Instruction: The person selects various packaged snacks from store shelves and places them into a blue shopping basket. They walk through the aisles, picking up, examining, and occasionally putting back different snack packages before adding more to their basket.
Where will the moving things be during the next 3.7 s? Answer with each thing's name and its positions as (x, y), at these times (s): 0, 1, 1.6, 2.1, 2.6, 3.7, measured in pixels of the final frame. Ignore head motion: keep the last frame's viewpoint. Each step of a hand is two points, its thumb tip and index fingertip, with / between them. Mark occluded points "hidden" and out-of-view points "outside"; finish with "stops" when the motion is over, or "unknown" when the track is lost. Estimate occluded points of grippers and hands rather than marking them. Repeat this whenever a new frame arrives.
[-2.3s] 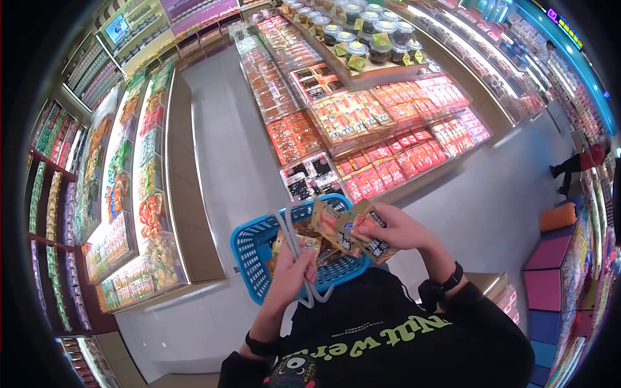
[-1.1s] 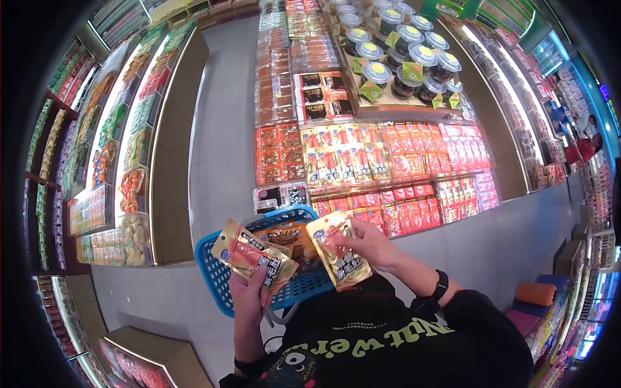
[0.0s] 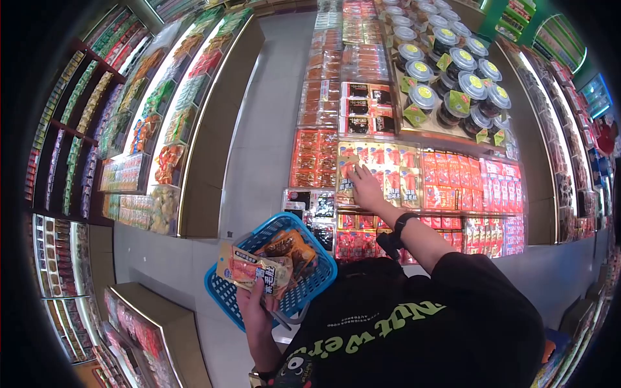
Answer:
blue shopping basket: (272, 272) (282, 270) (291, 272) (291, 279) (278, 277) (310, 254)
gold snack pouch: (252, 272) (289, 262) (360, 170) (351, 175) (347, 191) hidden
gold snack pouch: (279, 267) hidden (298, 275) (297, 278) (279, 275) (370, 203)
orange snack packet: (293, 250) hidden (312, 250) (310, 254) (293, 254) (328, 231)
left hand: (258, 279)/(258, 273) (294, 271)/(283, 257) (275, 279)/(273, 278) (273, 290)/(268, 287) (258, 289)/(269, 277) (281, 269)/(291, 261)
right hand: (356, 186)/(352, 171) (302, 251)/(305, 252) (362, 167)/(367, 174) (348, 184)/(349, 171) (309, 235)/(308, 226) (383, 209)/(383, 202)

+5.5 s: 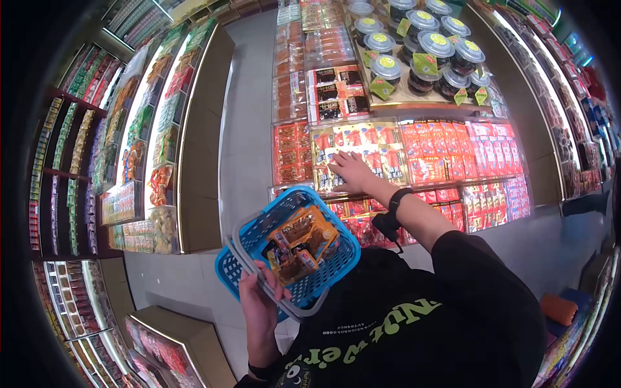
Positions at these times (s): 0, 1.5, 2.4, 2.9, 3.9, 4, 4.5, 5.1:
blue shopping basket: (288, 252) (237, 344) (231, 319) (225, 273) (178, 294) (171, 300) (162, 298) (135, 255)
orange snack packet: (306, 230) (238, 325) (229, 327) (217, 279) (190, 246) (184, 255) (166, 265) (140, 232)
pair of orange snack packets: hidden hidden hidden hidden (185, 283) (178, 290) (163, 283) (134, 239)
left hand: (250, 273)/(262, 265) (254, 354)/(255, 340) (208, 327)/(207, 320) (204, 297)/(198, 285) (170, 305)/(169, 304) (167, 306)/(166, 304) (156, 305)/(156, 303) (135, 259)/(135, 258)
right hand: (339, 189)/(331, 166) (270, 322)/(269, 316) (225, 321)/(225, 313) (224, 271)/(217, 258) (189, 255)/(192, 241) (184, 264)/(187, 250) (167, 269)/(170, 258) (140, 234)/(142, 223)

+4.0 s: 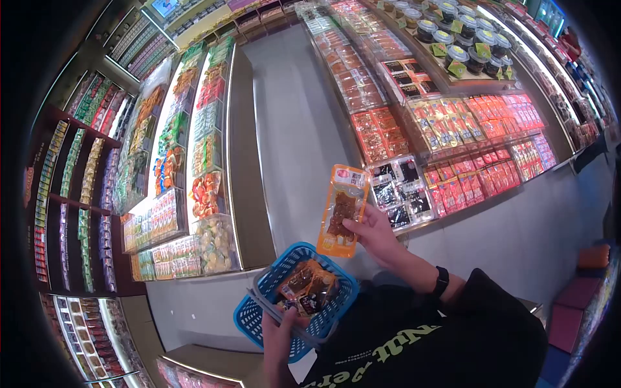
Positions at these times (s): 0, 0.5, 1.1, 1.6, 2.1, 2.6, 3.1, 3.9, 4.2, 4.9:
blue shopping basket: (296, 301) (269, 306) (222, 245) (225, 170) (217, 128) (208, 95) (208, 107) (221, 70) (240, 38) (256, 20)
orange snack packet: (343, 210) (292, 245) (242, 203) (255, 129) (261, 100) (231, 50) (220, 58) (254, 34) (275, 17) (282, 1)
pair of orange snack packets: (309, 281) (272, 282) (221, 222) (232, 154) (219, 119) (207, 87) (205, 104) (223, 65) (247, 34) (263, 18)
left hand: (291, 310)/(283, 311) (260, 320)/(256, 318) (225, 250)/(221, 252) (222, 174)/(219, 178) (227, 108)/(230, 120) (220, 73)/(222, 83) (218, 82)/(221, 93) (234, 58)/(231, 67) (238, 38)/(240, 42) (247, 20)/(248, 23)
right hand: (347, 221)/(343, 206) (298, 248)/(296, 235) (246, 203)/(243, 192) (265, 129)/(260, 123) (262, 101)/(263, 100) (232, 52)/(232, 50) (221, 54)/(221, 57) (251, 37)/(253, 35) (270, 21)/(273, 18) (279, 3)/(281, 3)

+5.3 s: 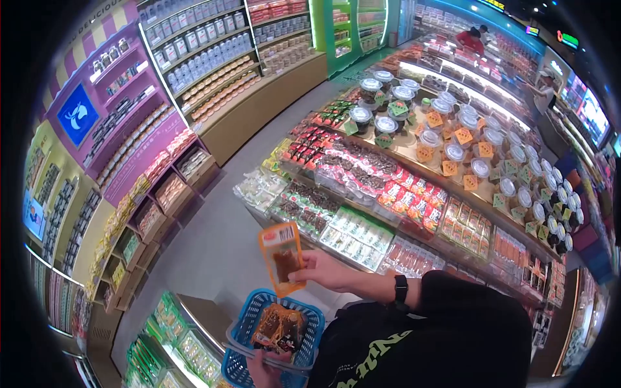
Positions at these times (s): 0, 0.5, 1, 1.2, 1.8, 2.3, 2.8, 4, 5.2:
blue shopping basket: (274, 341) (210, 291) (164, 216) (166, 197) (159, 151) (192, 117) (228, 91) (285, 49) (352, 38)
orange snack packet: (283, 258) (210, 244) (171, 198) (178, 194) (171, 145) (211, 127) (234, 91) (302, 56) (367, 49)
pair of orange snack packets: (278, 325) (219, 282) (181, 213) (173, 192) (160, 151) (200, 115) hidden (292, 49) (357, 39)
left hand: (259, 350)/(267, 350) (200, 296)/(203, 292) (150, 222)/(154, 225) (155, 206)/(157, 207) (152, 155)/(155, 155) (181, 117)/(181, 120) (220, 91)/(221, 95) (281, 49)/(283, 52) (353, 38)/(352, 41)
right hand: (292, 279)/(283, 266) (210, 256)/(204, 250) (169, 196)/(167, 202) (175, 193)/(174, 197) (169, 139)/(168, 144) (213, 119)/(211, 124) (237, 86)/(235, 91) (299, 56)/(303, 56) (366, 49)/(368, 48)

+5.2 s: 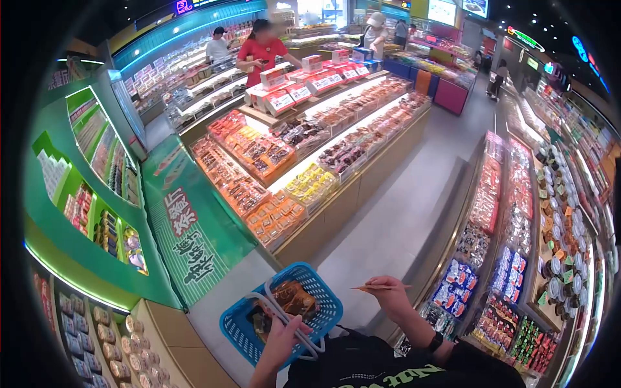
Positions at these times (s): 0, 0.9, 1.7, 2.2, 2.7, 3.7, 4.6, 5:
blue shopping basket: (281, 315) (269, 250) (170, 269) (151, 229) (157, 191) (158, 158) (170, 141) (173, 138)
orange snack packet: (378, 287) (317, 192) (200, 209) (211, 181) (212, 173) (208, 177) (225, 173) (223, 172)
pair of orange snack packets: (293, 299) (281, 234) (176, 258) (157, 221) (164, 183) (167, 155) (178, 141) (182, 136)
left hand: (295, 315)/(296, 317) (271, 259)/(271, 268) (161, 271)/(167, 276) (141, 228)/(147, 232) (140, 197)/(144, 202) (148, 156)/(149, 160) (160, 135)/(160, 140) (162, 133)/(162, 137)
right hand: (370, 291)/(371, 283) (323, 207)/(319, 205) (206, 219)/(207, 216) (213, 185)/(216, 187) (212, 179)/(215, 178) (204, 182)/(210, 183) (220, 174)/(222, 177) (219, 172)/(221, 176)

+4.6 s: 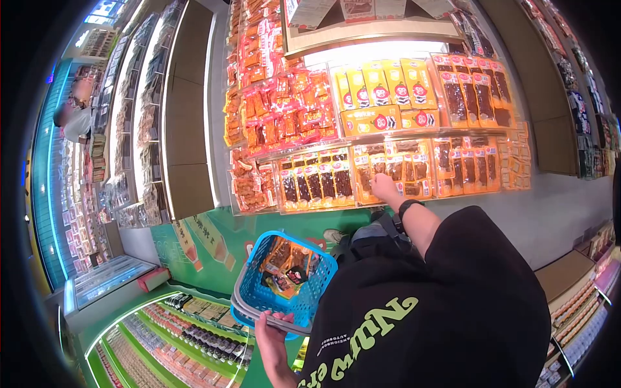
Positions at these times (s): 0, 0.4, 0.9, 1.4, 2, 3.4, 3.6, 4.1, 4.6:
blue shopping basket: (283, 283) (278, 274) (281, 273) (274, 269) (263, 276) (291, 269) (289, 264) (280, 268) (291, 263)
pair of orange snack packets: (289, 258) (279, 243) (283, 248) (279, 240) (276, 224) (279, 246) (295, 235) (287, 288) (283, 278)
left hand: (260, 316)/(269, 313) (261, 310)/(266, 307) (260, 311)/(265, 307) (262, 301)/(268, 297) (269, 309)/(269, 294) (274, 304)/(275, 295) (273, 302)/(275, 292) (296, 298)/(278, 281) (297, 301)/(275, 283)
right hand: (370, 181)/(374, 181) (370, 181)/(376, 182) (370, 175)/(378, 176) (375, 167)/(380, 173) (287, 237)/(266, 231) (285, 243)/(289, 235) (299, 225)/(301, 224) (288, 279)/(280, 274) (298, 266)/(292, 256)

